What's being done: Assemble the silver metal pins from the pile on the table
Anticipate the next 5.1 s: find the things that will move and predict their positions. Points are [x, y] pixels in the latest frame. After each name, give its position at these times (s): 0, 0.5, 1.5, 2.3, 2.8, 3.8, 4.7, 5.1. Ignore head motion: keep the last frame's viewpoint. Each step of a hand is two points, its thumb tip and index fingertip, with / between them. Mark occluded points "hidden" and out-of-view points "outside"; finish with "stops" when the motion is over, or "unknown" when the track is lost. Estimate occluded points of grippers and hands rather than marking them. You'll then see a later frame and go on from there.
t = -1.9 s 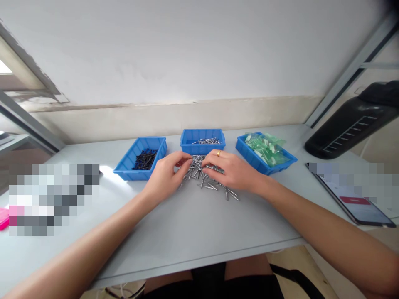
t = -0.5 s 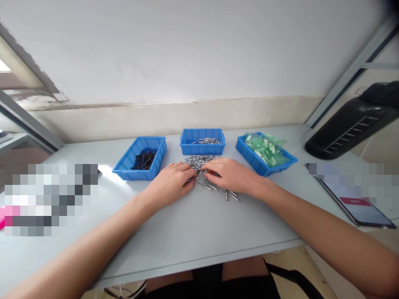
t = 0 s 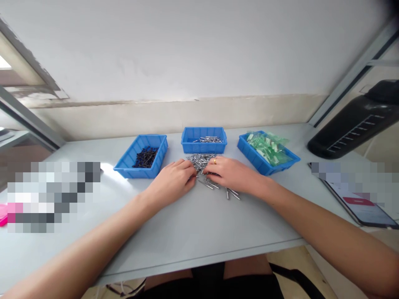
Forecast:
left hand: [195, 178]/[195, 179] [195, 170]/[194, 169] [199, 172]/[199, 170] [198, 170]/[197, 170] [198, 170]/[196, 171] [198, 171]/[197, 171] [197, 167]/[197, 167] [197, 171]/[198, 172]
right hand: [207, 175]/[205, 178] [209, 164]/[207, 167] [204, 173]/[204, 176] [207, 170]/[202, 170] [207, 171]/[200, 166] [207, 165]/[205, 166] [208, 168]/[207, 170] [210, 162]/[208, 165]

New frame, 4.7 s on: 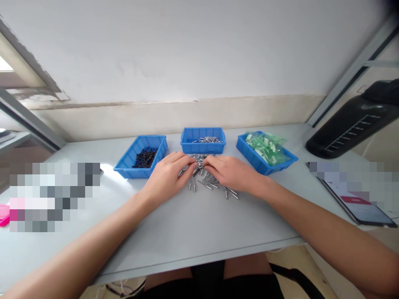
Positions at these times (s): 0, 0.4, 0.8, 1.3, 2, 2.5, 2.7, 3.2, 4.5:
left hand: [196, 167]/[196, 167] [196, 171]/[196, 172] [194, 166]/[197, 165] [192, 162]/[194, 161] [199, 182]/[203, 180] [200, 188]/[200, 183] [200, 195]/[200, 183] [198, 194]/[197, 186] [196, 170]/[197, 170]
right hand: [207, 168]/[206, 170] [208, 162]/[206, 165] [209, 161]/[207, 162] [206, 171]/[202, 169] [212, 157]/[211, 134] [206, 177]/[200, 177] [205, 178]/[201, 178] [205, 178]/[201, 178] [206, 167]/[203, 168]

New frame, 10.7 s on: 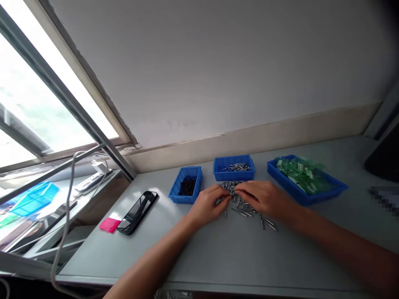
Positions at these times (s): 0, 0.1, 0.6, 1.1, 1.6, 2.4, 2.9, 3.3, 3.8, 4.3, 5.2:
right hand: [240, 194]/[235, 194] [240, 194]/[234, 194] [239, 198]/[238, 200] [239, 197]/[235, 197] [242, 196]/[237, 196] [239, 195]/[235, 196] [239, 197]/[236, 198] [240, 195]/[237, 195] [240, 198]/[236, 197] [237, 202]/[238, 205] [240, 191]/[236, 190]

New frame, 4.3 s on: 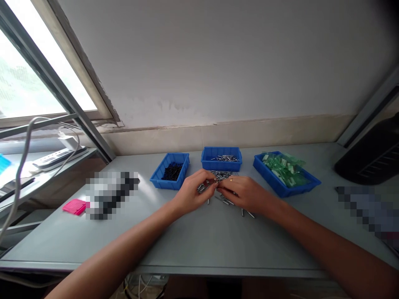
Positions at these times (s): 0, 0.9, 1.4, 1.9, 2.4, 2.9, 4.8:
silver metal pin: [217, 184] [219, 177] [216, 180] [217, 178] [223, 176] hidden hidden
left hand: [215, 185]/[216, 184] [215, 181]/[216, 181] [210, 177]/[213, 180] [210, 178]/[212, 180] [208, 176]/[210, 178] [210, 182]/[213, 184] unknown
right hand: [221, 190]/[221, 193] [226, 179]/[221, 179] [223, 185]/[218, 183] [225, 184]/[221, 184] [228, 177]/[224, 177] [229, 168]/[226, 156] [229, 172]/[224, 170]

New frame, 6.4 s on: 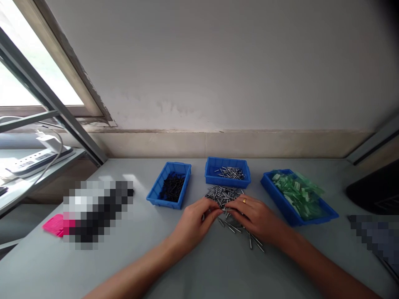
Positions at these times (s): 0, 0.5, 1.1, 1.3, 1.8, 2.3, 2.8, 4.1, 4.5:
silver metal pin: [224, 210] [225, 214] [228, 212] [230, 214] [227, 217] [224, 212] [224, 210] [230, 217] [231, 187]
left hand: [219, 210]/[218, 213] [221, 217]/[222, 216] [221, 219]/[223, 217] [223, 220]/[225, 220] [224, 222]/[227, 217] [221, 216]/[223, 215] [221, 213]/[223, 213] [218, 209]/[219, 210] [220, 217]/[222, 208]
right hand: [232, 212]/[226, 209] [236, 216]/[227, 212] [240, 215]/[231, 209] [241, 216]/[231, 210] [230, 219]/[224, 219] [232, 217]/[222, 210] [233, 213]/[226, 211] [235, 221]/[228, 215] [238, 202]/[234, 193]

